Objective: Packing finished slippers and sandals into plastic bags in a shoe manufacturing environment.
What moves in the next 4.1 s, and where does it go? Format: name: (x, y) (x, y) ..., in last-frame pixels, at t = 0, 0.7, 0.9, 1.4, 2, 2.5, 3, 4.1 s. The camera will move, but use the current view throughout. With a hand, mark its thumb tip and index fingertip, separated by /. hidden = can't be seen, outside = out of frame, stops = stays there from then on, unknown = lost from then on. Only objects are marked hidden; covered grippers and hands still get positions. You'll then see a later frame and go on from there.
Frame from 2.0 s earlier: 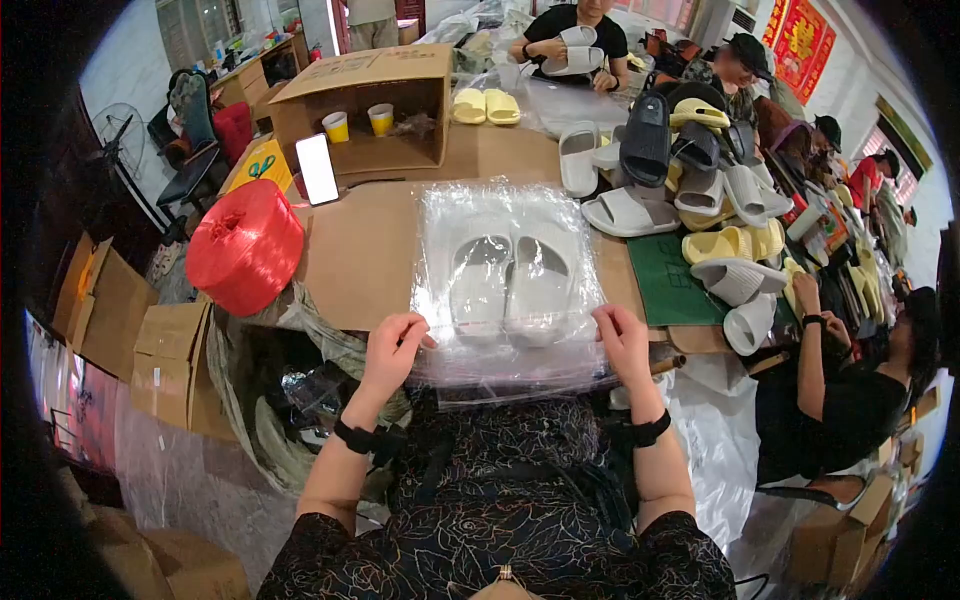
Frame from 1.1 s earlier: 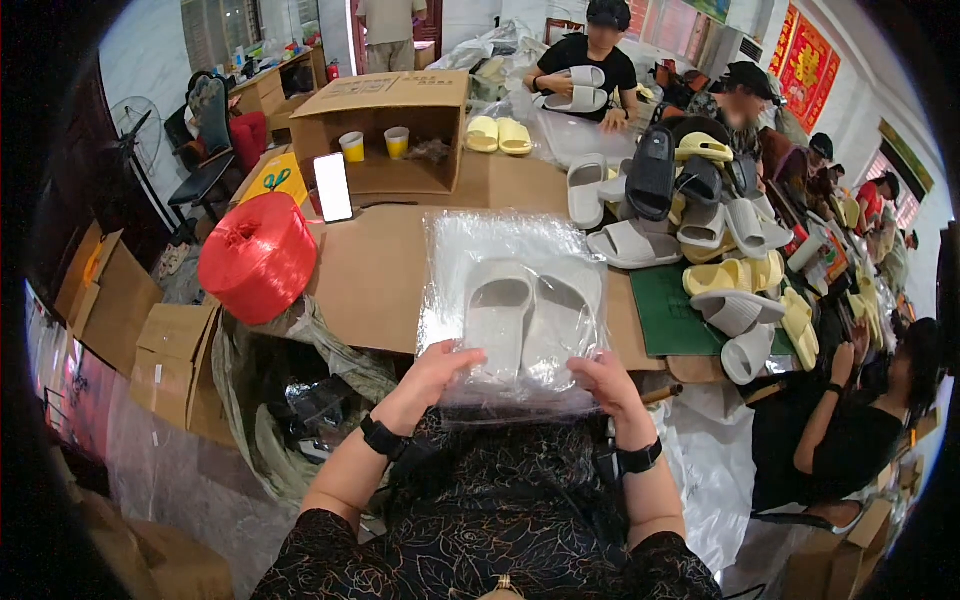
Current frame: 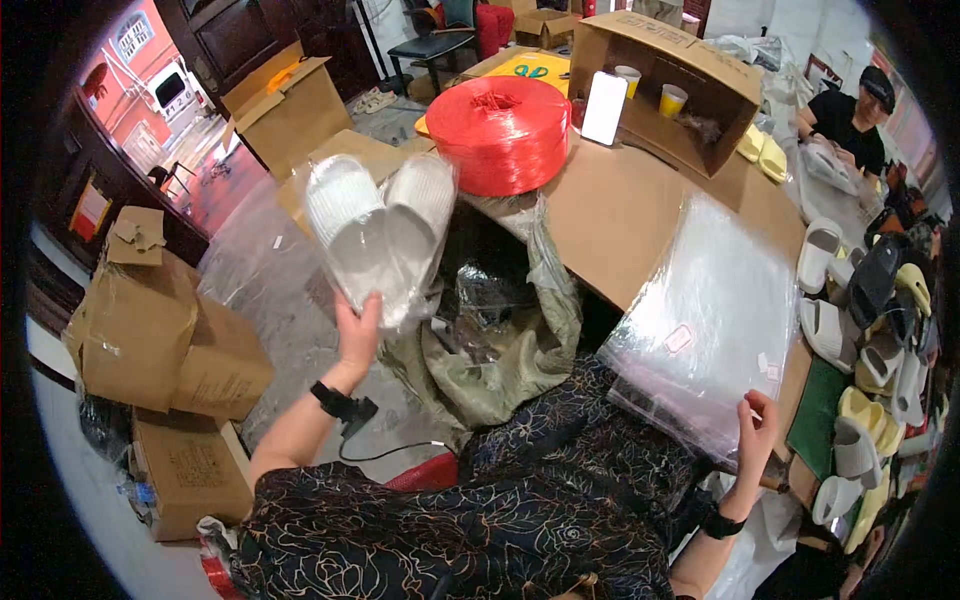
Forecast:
bagged pair of light gray slippers: (379, 237) (463, 273) (466, 299) (440, 303) (445, 312) (454, 325) stops
pair of light gray slippers: (847, 472) (847, 472) (847, 472) (847, 472) (847, 472) (841, 465) (862, 380) (721, 302)
left hand: (382, 292)/(372, 276) (468, 327)/(450, 310) (494, 350)/(469, 333) (439, 337)/(425, 328) (469, 298)/(453, 306) (662, 371)/(682, 338) (664, 368)/(681, 337) (668, 370)/(689, 340)
right hand: (741, 405)/(748, 395) (733, 409)/(742, 401) (730, 408)/(739, 400) (723, 412)/(733, 405) (819, 474)/(831, 474) (835, 464)/(851, 466) (873, 392)/(866, 387) (753, 332)/(758, 305)

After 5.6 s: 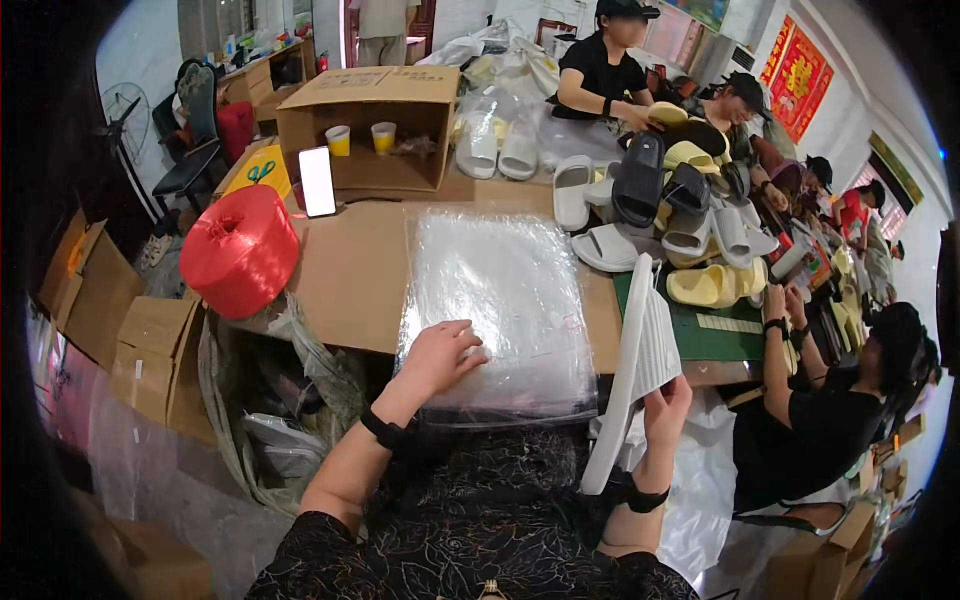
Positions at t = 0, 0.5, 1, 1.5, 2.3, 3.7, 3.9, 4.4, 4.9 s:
pair of light gray slippers: (638, 364) (633, 366) (604, 373) (540, 396) (496, 366) (475, 302) (468, 301) (482, 288) (482, 298)
clear plastic bag: (492, 307) (491, 306) (484, 303) (484, 295) (481, 313) (480, 318) (475, 321) (481, 316) (483, 319)
left hand: (483, 369)/(476, 345) (482, 367)/(479, 342) (474, 328)/(474, 327) (489, 328)/(498, 315) (512, 370)/(527, 350) (414, 359)/(413, 365) (396, 344)/(400, 348) (399, 319)/(401, 326) (441, 325)/(444, 331)
right hand: (649, 372)/(654, 356) (643, 375)/(644, 369) (611, 391)/(626, 370) (554, 412)/(570, 400) (510, 357)/(523, 348) (556, 334)/(561, 341) (556, 327)/(554, 330) (567, 311)/(565, 318) (526, 337)/(541, 334)

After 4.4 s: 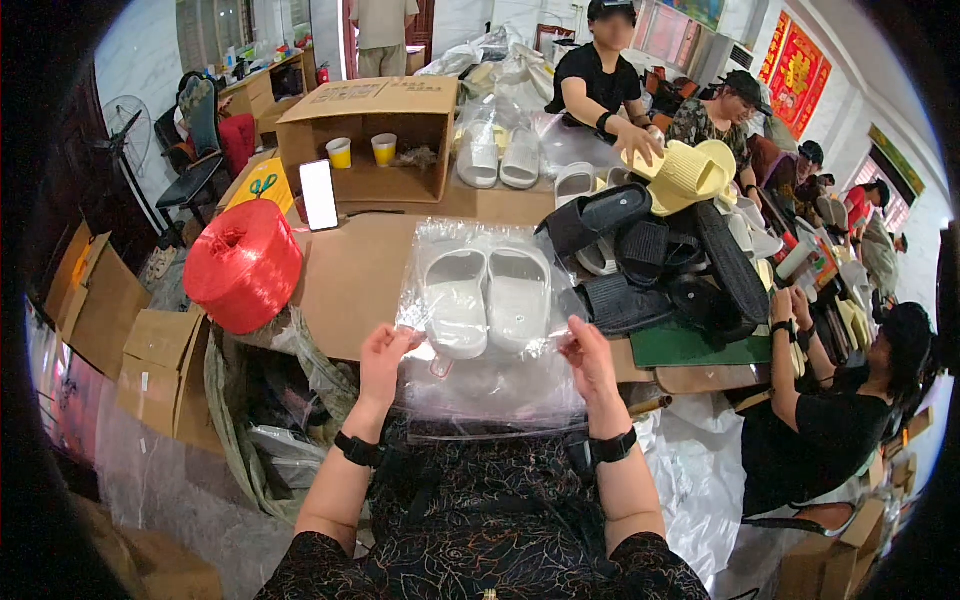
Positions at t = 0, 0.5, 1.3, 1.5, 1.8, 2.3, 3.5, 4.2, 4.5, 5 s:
pair of light gray slippers: (487, 300) (488, 310) (443, 297) (314, 354) (240, 454) (281, 378) hidden (284, 407) stops
clear plastic bag: (487, 327) (489, 330) (451, 311) (316, 356) (241, 456) (281, 378) hidden (284, 407) stops
pair of black slippers: (723, 282) (723, 282) (723, 282) (723, 282) (723, 282) (723, 282) (723, 282) (782, 263) (676, 249) (542, 267)
left hand: (405, 331)/(408, 339) (447, 337)/(451, 343) (416, 374)/(419, 346) (284, 432)/(283, 399) (225, 473)/(224, 464) (306, 412)/(293, 406) (458, 369)/(463, 346) (460, 371)/(463, 346) stops
right hand: (574, 320)/(571, 328) (533, 348)/(547, 344) (515, 395)/(519, 360) (565, 362)/(570, 335) (565, 368)/(571, 348) (564, 367)/(572, 348) (688, 343)/(687, 338) (742, 294)/(760, 295) (709, 282)/(720, 259) (560, 296)/(570, 253)

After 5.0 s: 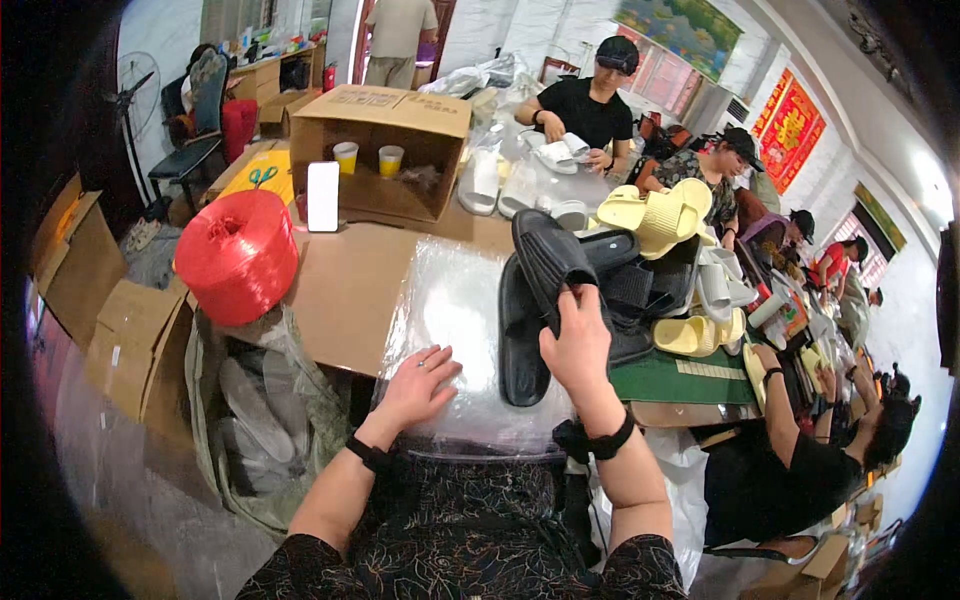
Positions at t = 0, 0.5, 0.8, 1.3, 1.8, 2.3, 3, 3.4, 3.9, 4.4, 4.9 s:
pair of black slippers: (540, 300) (528, 330) (506, 346) (551, 338) (616, 389) (590, 448) (592, 430) (593, 429) (575, 429) (528, 441) (499, 409)
clear plastic bag: (473, 345) (473, 345) (473, 345) (473, 345) (474, 340) (463, 345) (464, 339) (463, 341) (452, 337) (458, 336) (472, 341)
right hand: (553, 329)/(567, 290) (540, 346)/(556, 318) (501, 352)/(523, 328) (562, 344)/(574, 352) (629, 396)/(632, 390) (595, 453)/(591, 432) (604, 441)/(608, 433) (604, 441)/(609, 428) (589, 442)/(597, 437) (542, 453)/(563, 453) (503, 411)/(521, 412)

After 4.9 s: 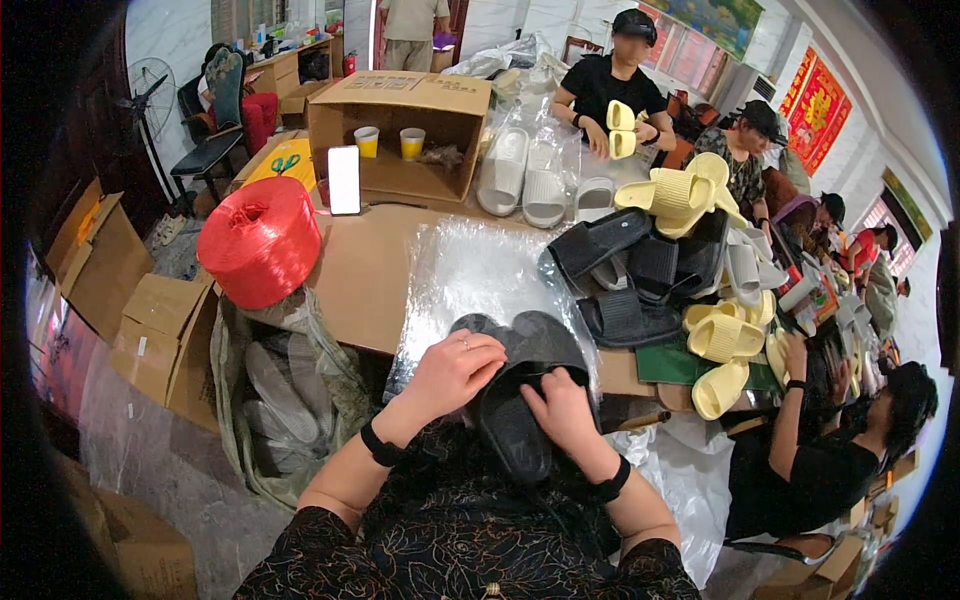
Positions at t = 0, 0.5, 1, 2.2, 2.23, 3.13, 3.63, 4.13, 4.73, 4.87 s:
pair of black slippers: (522, 387) (487, 339) (480, 300) (478, 313) (478, 312) (472, 333) (471, 307) (235, 371) (285, 403) (259, 426)
clear plastic bag: (495, 318) (484, 324) (479, 320) (478, 317) (478, 316) (473, 333) (477, 305) (237, 371) (286, 402) (260, 426)
left hand: (496, 363)/(499, 357) (504, 395)/(510, 388) (439, 386)/(434, 329) (398, 356)/(389, 370) (400, 355)/(392, 368) (450, 370)/(453, 360) (468, 373)/(478, 359) (232, 430)/(227, 408) (313, 386)/(304, 398) (298, 430)/(283, 436)
right hand: (525, 389)/(544, 390) (489, 341)/(500, 341) (478, 347)/(504, 302) (552, 344)/(554, 360) (552, 342)/(554, 359) (544, 359)/(540, 344) (509, 370)/(551, 334) (560, 370)/(573, 338) (562, 372)/(575, 345) (546, 372)/(558, 344)

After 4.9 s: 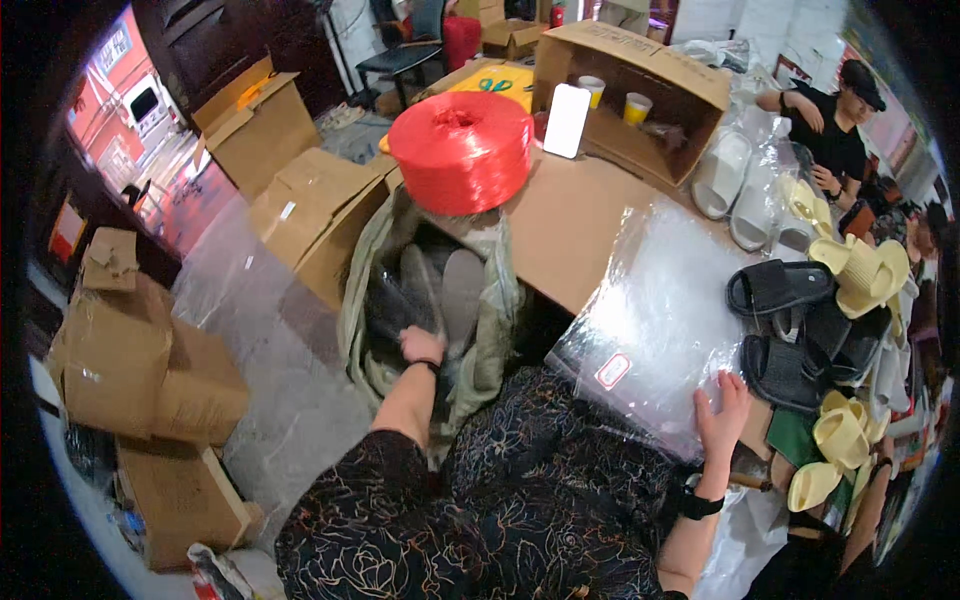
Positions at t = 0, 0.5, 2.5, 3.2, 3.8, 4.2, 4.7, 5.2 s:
pair of black slippers: (398, 318) (399, 346) hidden (426, 351) stops
clear plastic bag: (398, 318) (399, 346) hidden (426, 351) stops
pair of black slippers: (782, 330) (782, 330) (756, 308) (707, 326) (694, 335) (709, 333) (731, 366) (762, 412)
clear plastic bag: (655, 322) (655, 322) (655, 322) (655, 322) (655, 322) (655, 322) (655, 322) (680, 311)
left hand: (432, 337)/(413, 336) (421, 373)/(406, 376) (331, 549)/(314, 553) (636, 373)/(654, 346) (638, 372)/(652, 345) (636, 377)/(658, 344) (641, 364)/(667, 334) (660, 356)/(683, 305)
right hand: (701, 396)/(724, 374) (695, 390)/(719, 370) (754, 314)/(777, 289) (735, 322)/(740, 310) (698, 342)/(715, 341) (721, 328)/(727, 344) (730, 356)/(745, 374) (778, 415)/(777, 411)

